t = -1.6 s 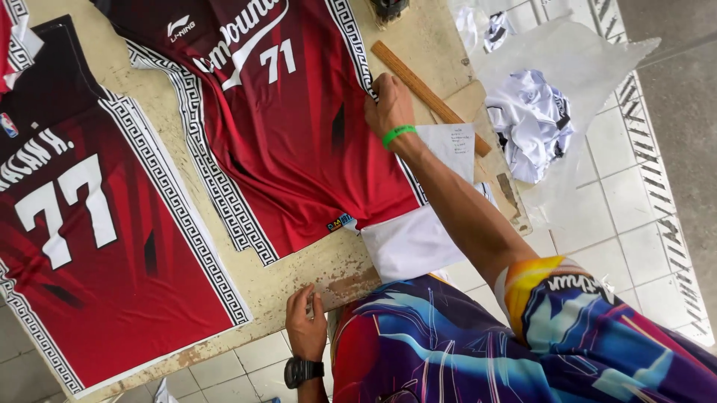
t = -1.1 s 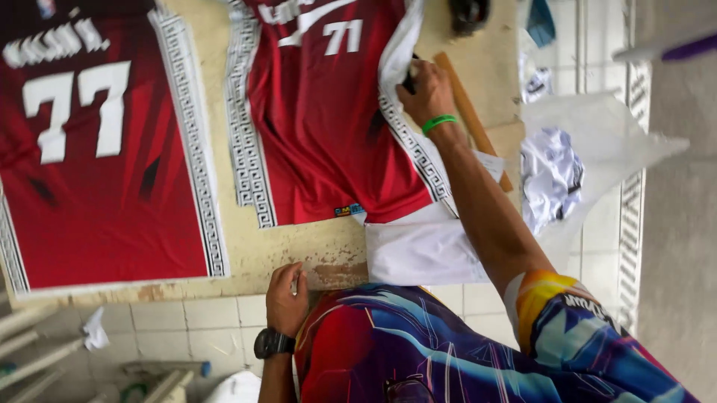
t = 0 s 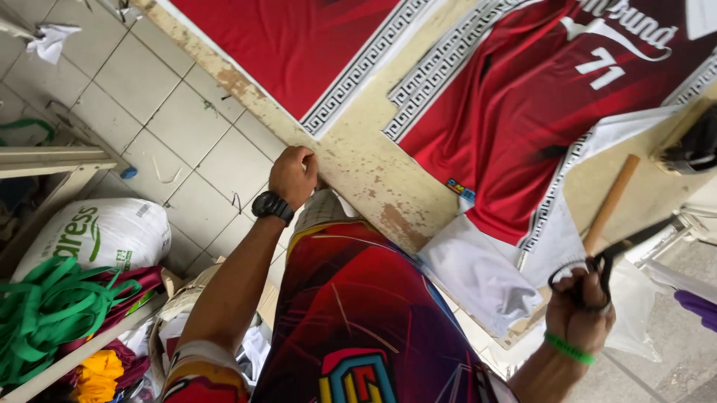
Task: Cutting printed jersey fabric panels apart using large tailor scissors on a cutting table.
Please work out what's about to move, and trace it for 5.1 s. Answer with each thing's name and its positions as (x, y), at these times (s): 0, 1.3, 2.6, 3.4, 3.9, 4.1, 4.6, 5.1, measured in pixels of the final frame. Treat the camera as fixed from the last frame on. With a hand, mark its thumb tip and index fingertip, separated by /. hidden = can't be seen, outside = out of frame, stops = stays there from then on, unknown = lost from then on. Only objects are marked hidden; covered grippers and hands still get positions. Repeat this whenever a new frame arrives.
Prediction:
large black tailor scissors: (611, 255) (355, 171) (319, 140) (323, 141) (314, 136) (313, 136) (294, 117) (283, 108)
red number 77 jersey panel: (303, 39) (312, 36) (303, 35) (310, 25) (303, 25) (304, 21) (303, 9) outside
thin white fabric strip: hidden hidden (300, 159) (285, 121) (280, 116) (281, 114) (274, 106) (277, 122)
left hand: (315, 157)/(314, 159) (307, 129)/(309, 132) (304, 143)/(309, 142) (271, 102)/(281, 103) (275, 107)/(280, 109) (275, 109)/(280, 110) stops
right hand: (587, 270)/(590, 259) (361, 195)/(372, 184) (323, 165)/(339, 157) (330, 159)/(343, 160) (315, 155)/(331, 147) (312, 154)/(329, 148) (292, 134)/(310, 131) (287, 124)/(301, 120)

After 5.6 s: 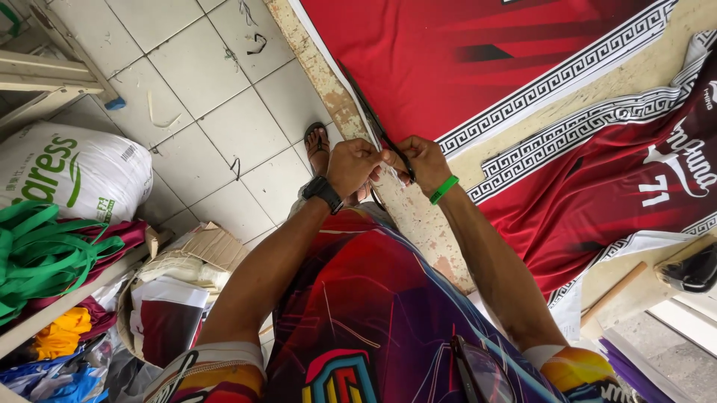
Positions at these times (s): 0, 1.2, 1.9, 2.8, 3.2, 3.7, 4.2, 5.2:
large black tailor scissors: (382, 134) (359, 100) (360, 95) (336, 56) (328, 41) (320, 25) (307, 9) outside
red number 77 jersey panel: (470, 50) (473, 14) outside outside outside outside outside outside
thin white fabric strip: (381, 165) (367, 143) (334, 79) (334, 80) (337, 84) (334, 75) (330, 72) (333, 83)
left hand: (385, 152)/(380, 153) (377, 161)/(375, 161) (325, 47)/(326, 51) (322, 55)/(323, 58) (324, 56)/(324, 60) (325, 60)/(326, 62) (326, 66)/(328, 67) (332, 77)/(332, 79)
right hand: (390, 154)/(393, 147) (359, 118)/(369, 116) (357, 109)/(370, 112) (350, 80)/(345, 74) (347, 63)/(339, 58) (339, 46)/(333, 43) (325, 30)/(320, 27) outside

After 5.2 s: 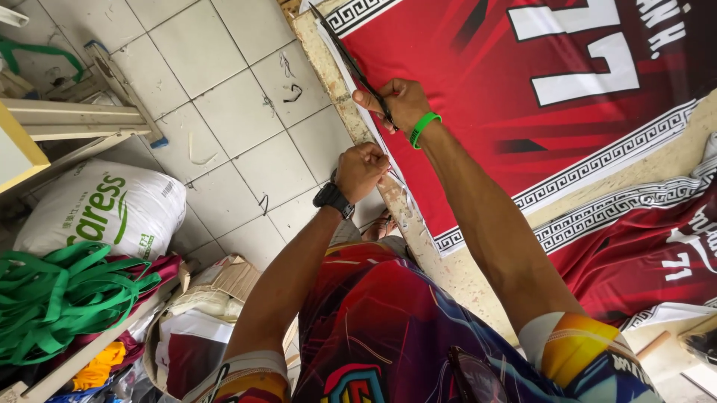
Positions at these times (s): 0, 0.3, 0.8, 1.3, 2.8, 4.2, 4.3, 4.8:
large black tailor scissors: (362, 79) (356, 74) (389, 82) (514, 282) (479, 216) (530, 229) (517, 235) (472, 226)
red number 77 jersey panel: (532, 84) (529, 81) (539, 130) (539, 130) (539, 130) (475, 110) (476, 114) (459, 123)
thin white fabric strip: (391, 168) (393, 167) (373, 213) hidden (327, 156) stops
left hand: (387, 159)/(386, 160) (387, 160)/(386, 161) (335, 201)/(325, 197) (381, 156)/(361, 120) (367, 103)/(375, 102) (372, 44)/(382, 33) (397, 92)/(401, 94) (416, 176)/(407, 171)
right hand: (372, 100)/(371, 95) (366, 96)/(368, 94) (401, 110)/(414, 113) (503, 306)/(504, 304) (458, 247)/(485, 238) (503, 235)/(526, 237) (482, 248)/(506, 247) (454, 252)/(475, 242)

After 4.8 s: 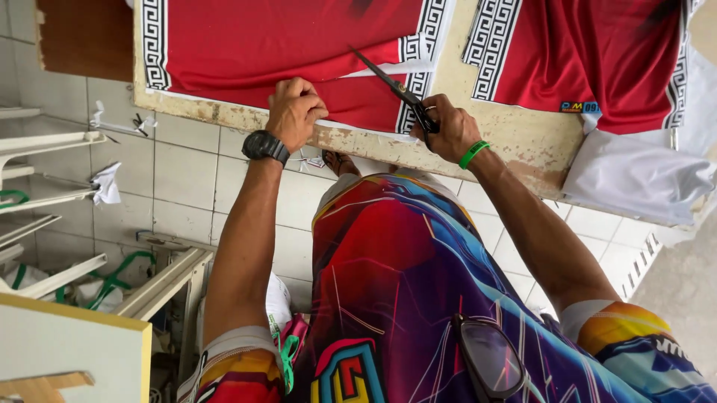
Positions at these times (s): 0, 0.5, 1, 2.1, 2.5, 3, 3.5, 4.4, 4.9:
large black tailor scissors: (407, 97) (417, 90) (425, 64) (461, 83) (488, 143) (490, 156) (474, 149) (455, 147) (431, 141)
red jersey panel with white reverse: (358, 105) (359, 103) (362, 102) (357, 84) (362, 81) stops
red jersey panel with patterned border: hidden hidden (371, 120) (371, 120) (344, 111) (352, 110) (347, 116) (351, 114) (346, 110)
left hand: (325, 110)/(316, 114) (323, 102)/(315, 107) (353, 119)/(345, 112) (333, 98)/(333, 98) (406, 141)/(402, 139) (407, 137)/(405, 133) (410, 138)/(408, 142) (412, 142)/(413, 143) (413, 143)/(414, 144)
right hand: (415, 133)/(425, 107) (424, 129)/(429, 102) (420, 106)/(432, 87) (461, 127)/(475, 96) (501, 178)/(503, 147) (509, 176)/(506, 158) (494, 163)/(492, 152) (469, 164)/(468, 145) (449, 161)/(451, 143)

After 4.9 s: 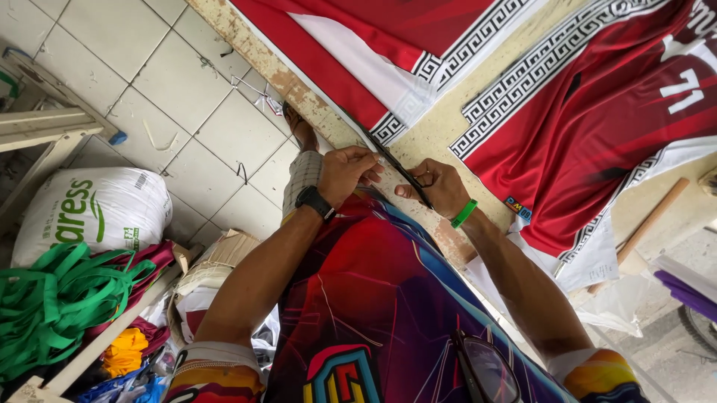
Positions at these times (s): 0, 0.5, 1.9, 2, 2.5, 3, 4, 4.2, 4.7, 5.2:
large black tailor scissors: (395, 165) (385, 149) (339, 108) (338, 109) (316, 93) (302, 78) (254, 37) (253, 34) (234, 21) (252, 28)
red jersey panel with patterned border: (336, 84) (333, 77) (328, 71) (327, 73) (325, 64) (318, 54) (374, 116) (377, 118) (373, 112) (343, 110)
thin white fabric strip: (375, 163) (377, 158) (369, 151) (372, 156) (369, 149) (363, 142) (351, 127) (356, 132) (345, 120) (248, 51)
left hand: (380, 158)/(380, 158) (380, 162)/(380, 163) (379, 170)/(382, 171) (378, 171)/(381, 172) (384, 175)/(384, 175) (385, 179)/(383, 181) (389, 185)/(386, 187) (388, 187)/(386, 188) (381, 173)/(382, 172) outside
right hand: (400, 193)/(411, 178) (393, 180)/(403, 164) (345, 135)/(361, 123) (341, 127)/(357, 118) (316, 114)/(335, 105) (320, 100)/(318, 89) (257, 62)/(279, 58) (245, 49)/(276, 53) (230, 38)/(265, 43) (258, 42)/(275, 46)

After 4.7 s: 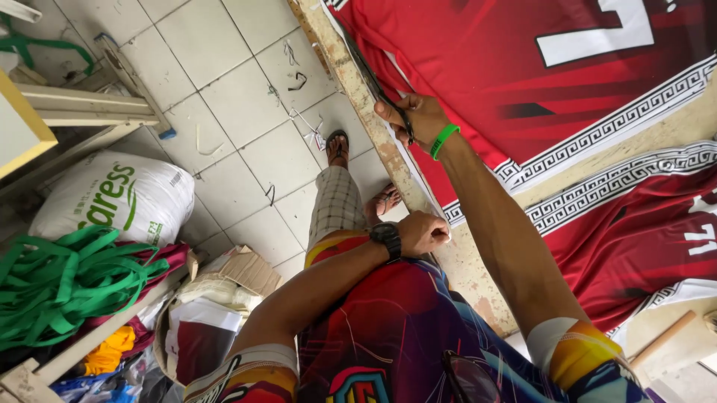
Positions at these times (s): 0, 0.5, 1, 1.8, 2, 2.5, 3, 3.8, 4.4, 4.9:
large black tailor scissors: (380, 94) (382, 99) (378, 92) (361, 67) (358, 66) (347, 53) (484, 135) outside (620, 380) (637, 370)
red jersey panel with patterned border: (435, 179) (434, 185) (431, 184) (420, 174) (421, 178) (418, 157) stops
thin white fabric strip: (421, 185) (382, 119) (376, 107) (347, 64) (340, 57) (323, 55) (309, 68) hidden hidden hidden
left hand: (448, 240)/(446, 238) (329, 29)/(332, 36) (334, 17)/(336, 24) (333, 19)/(334, 28) (333, 22)/(333, 31) (311, 43)/(312, 47) (302, 58)/(291, 21) (399, 183)/(414, 175) (425, 175)/(445, 167) (436, 193)/(443, 185)
right hand: (375, 107)/(394, 115) (386, 112)/(395, 116) (381, 114)/(392, 111) (356, 88)/(372, 83) (357, 87)/(371, 77) (357, 80)/(364, 74) (450, 164)/(467, 162) (534, 400)/outside (591, 380)/(604, 379) (601, 372)/(611, 369)

